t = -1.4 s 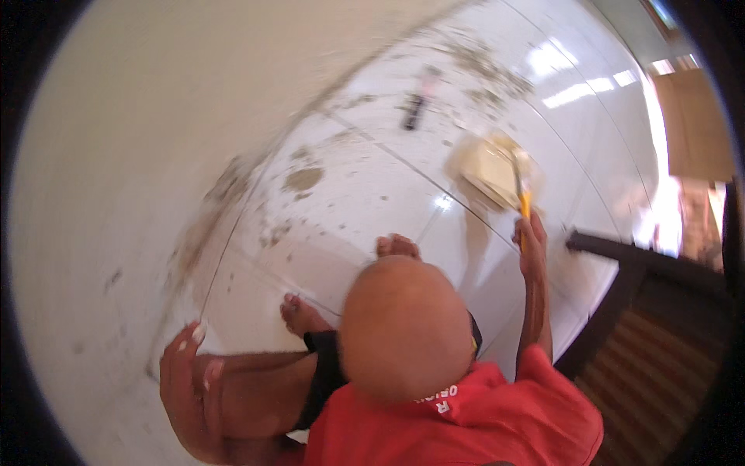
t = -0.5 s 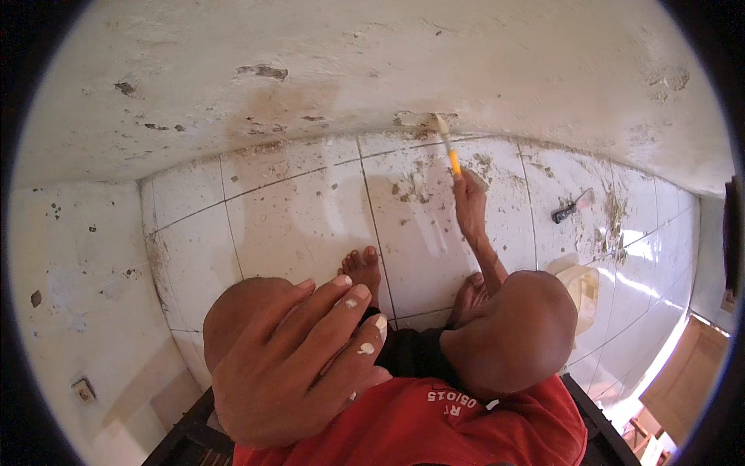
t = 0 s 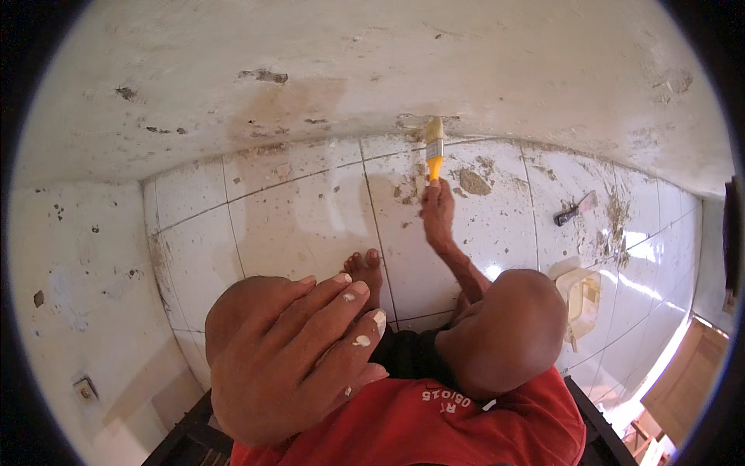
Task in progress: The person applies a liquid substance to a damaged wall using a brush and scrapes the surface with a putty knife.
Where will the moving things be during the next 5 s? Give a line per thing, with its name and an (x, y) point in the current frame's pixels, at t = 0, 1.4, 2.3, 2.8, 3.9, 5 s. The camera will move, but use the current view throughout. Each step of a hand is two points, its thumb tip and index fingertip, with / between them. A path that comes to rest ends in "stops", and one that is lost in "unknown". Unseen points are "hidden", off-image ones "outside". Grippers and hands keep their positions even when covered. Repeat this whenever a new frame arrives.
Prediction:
yellow-handled paintbrush: (435, 163) (400, 162) (471, 163) (402, 161) (411, 136) (498, 103)
left hand: (387, 372)/(367, 328) (386, 345)/(384, 302) (380, 337)/(387, 292) (391, 328)/(394, 284) (397, 350)/(406, 314) (389, 379)/(399, 352)
right hand: (432, 180)/(428, 179) (415, 171)/(407, 173) (469, 173)/(458, 174) (417, 167)/(408, 174) (435, 167)/(443, 137) (486, 127)/(496, 90)

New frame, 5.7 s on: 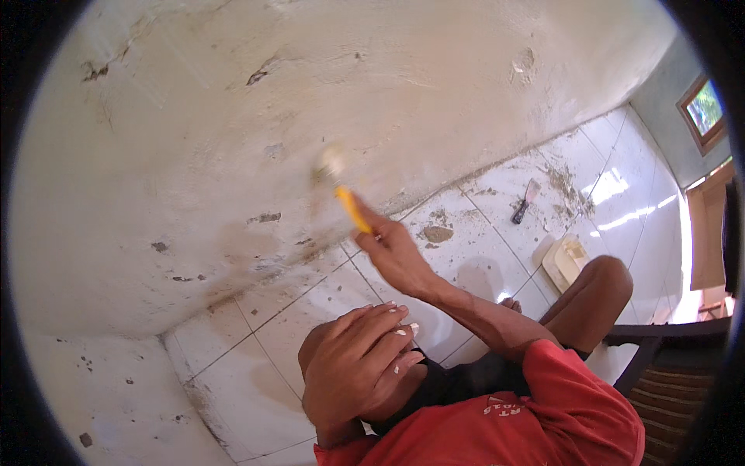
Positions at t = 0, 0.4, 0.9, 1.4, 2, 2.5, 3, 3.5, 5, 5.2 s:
yellow-handled paintbrush: (345, 196) (491, 169) (473, 178) (439, 186) (571, 169) (581, 257) (572, 260) (583, 270) outside outside
left hand: (411, 356)/(404, 331) (399, 356)/(396, 334) (393, 358)/(390, 333) (398, 337)/(395, 312) (407, 327)/(397, 302) (406, 292)/(394, 270) (421, 291)/(405, 268) (419, 287)/(409, 265) (425, 336)/(413, 313) (427, 343)/(416, 321)
right hand: (365, 228)/(368, 187) (471, 191)/(470, 183) (474, 195)/(473, 183) (456, 205)/(450, 194) (589, 182)/(578, 166) (581, 252)/(580, 256) (569, 261)/(570, 261) (593, 271)/(590, 270) unknown

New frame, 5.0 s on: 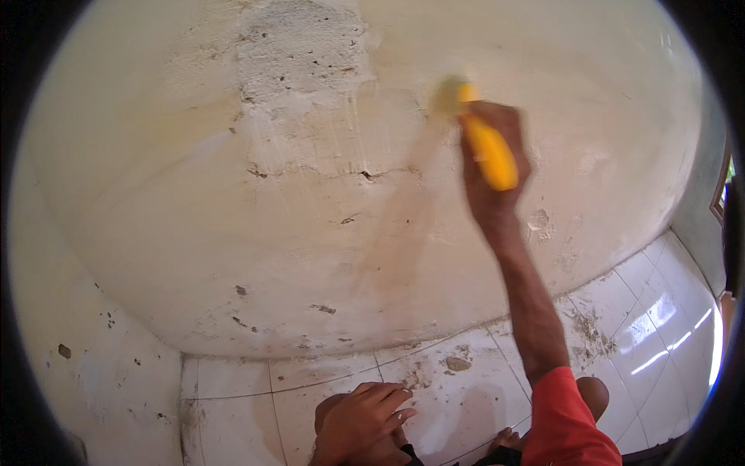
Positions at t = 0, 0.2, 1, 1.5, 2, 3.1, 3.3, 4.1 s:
yellow-handled paintbrush: (477, 126) (347, 144) (516, 64) (366, 190) (486, 183) (508, 192) (385, 248) (479, 211)
left hand: (407, 416)/(405, 397) (407, 419)/(404, 401) (401, 414)/(396, 396) (416, 411)/(410, 395) (403, 421)/(401, 408) (353, 406)/(346, 398) (354, 407)/(349, 400) (353, 410)/(348, 405)
right hand: (461, 128)/(467, 110) (349, 145)/(341, 121) (509, 61)/(516, 49) (388, 188)/(384, 173) (489, 194)/(485, 177) (501, 204)/(501, 193) (396, 252)/(387, 240) (477, 223)/(474, 211)

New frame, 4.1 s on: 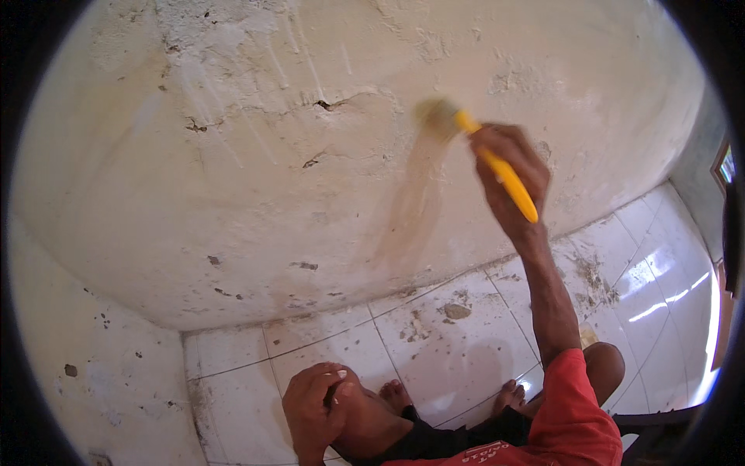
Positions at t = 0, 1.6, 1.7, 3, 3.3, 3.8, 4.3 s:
yellow-handled paintbrush: (480, 142) (556, 161) (567, 157) (565, 206) (422, 255) (454, 236) (533, 200)
left hand: (347, 384)/(341, 377) (353, 370)/(345, 361) (354, 370)/(346, 361) (348, 376)/(345, 370) (356, 372)/(351, 366) (364, 374)/(358, 368) (367, 400)/(362, 390)
right hand: (477, 157)/(474, 142) (548, 175)/(553, 170) (562, 168)/(566, 162) (555, 214)/(559, 208) (426, 272)/(419, 262) (456, 256)/(450, 248) (537, 215)/(527, 205)

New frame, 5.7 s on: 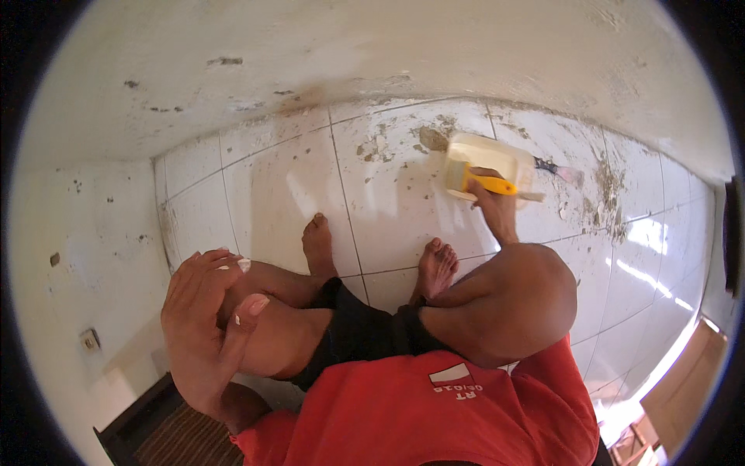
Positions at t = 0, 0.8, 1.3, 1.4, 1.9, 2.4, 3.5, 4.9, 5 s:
yellow-handled paintbrush: (477, 179) (451, 146) (495, 151) (478, 106) (407, 26) outside hidden (117, 16) hidden
cream plastic paint tub: (489, 168) (426, 153) stops
left hand: (260, 298)/(238, 268) (218, 256)/(207, 235) (217, 282)/(215, 252) (224, 295)/(224, 261) (234, 289)/(230, 257) (229, 283)/(220, 249) (232, 286)/(220, 256) (214, 280)/(207, 254) (232, 289)/(222, 255)
right hand: (472, 182)/(472, 174) (444, 149)/(447, 140) (505, 160)/(507, 145) (485, 119)/(491, 97) (396, 43)/(383, 25) outside unknown

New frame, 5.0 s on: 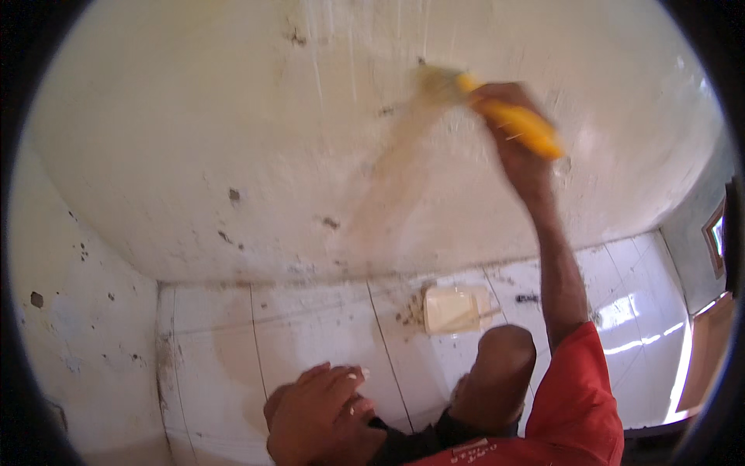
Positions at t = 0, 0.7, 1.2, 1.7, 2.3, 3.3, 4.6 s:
yellow-handled paintbrush: (487, 103) (454, 306) (484, 303) (531, 192) (412, 34) outside outside
left hand: (370, 404)/(357, 378) (382, 416)/(361, 390) (377, 412)/(363, 383) (370, 390)/(364, 365) (370, 398)/(371, 374) (365, 404)/(365, 380) (359, 398)/(364, 370)
right hand: (480, 113)/(479, 97) (449, 309)/(447, 302) (484, 303)/(483, 298) (546, 200)/(539, 184) (425, 45)/(407, 19) outside outside

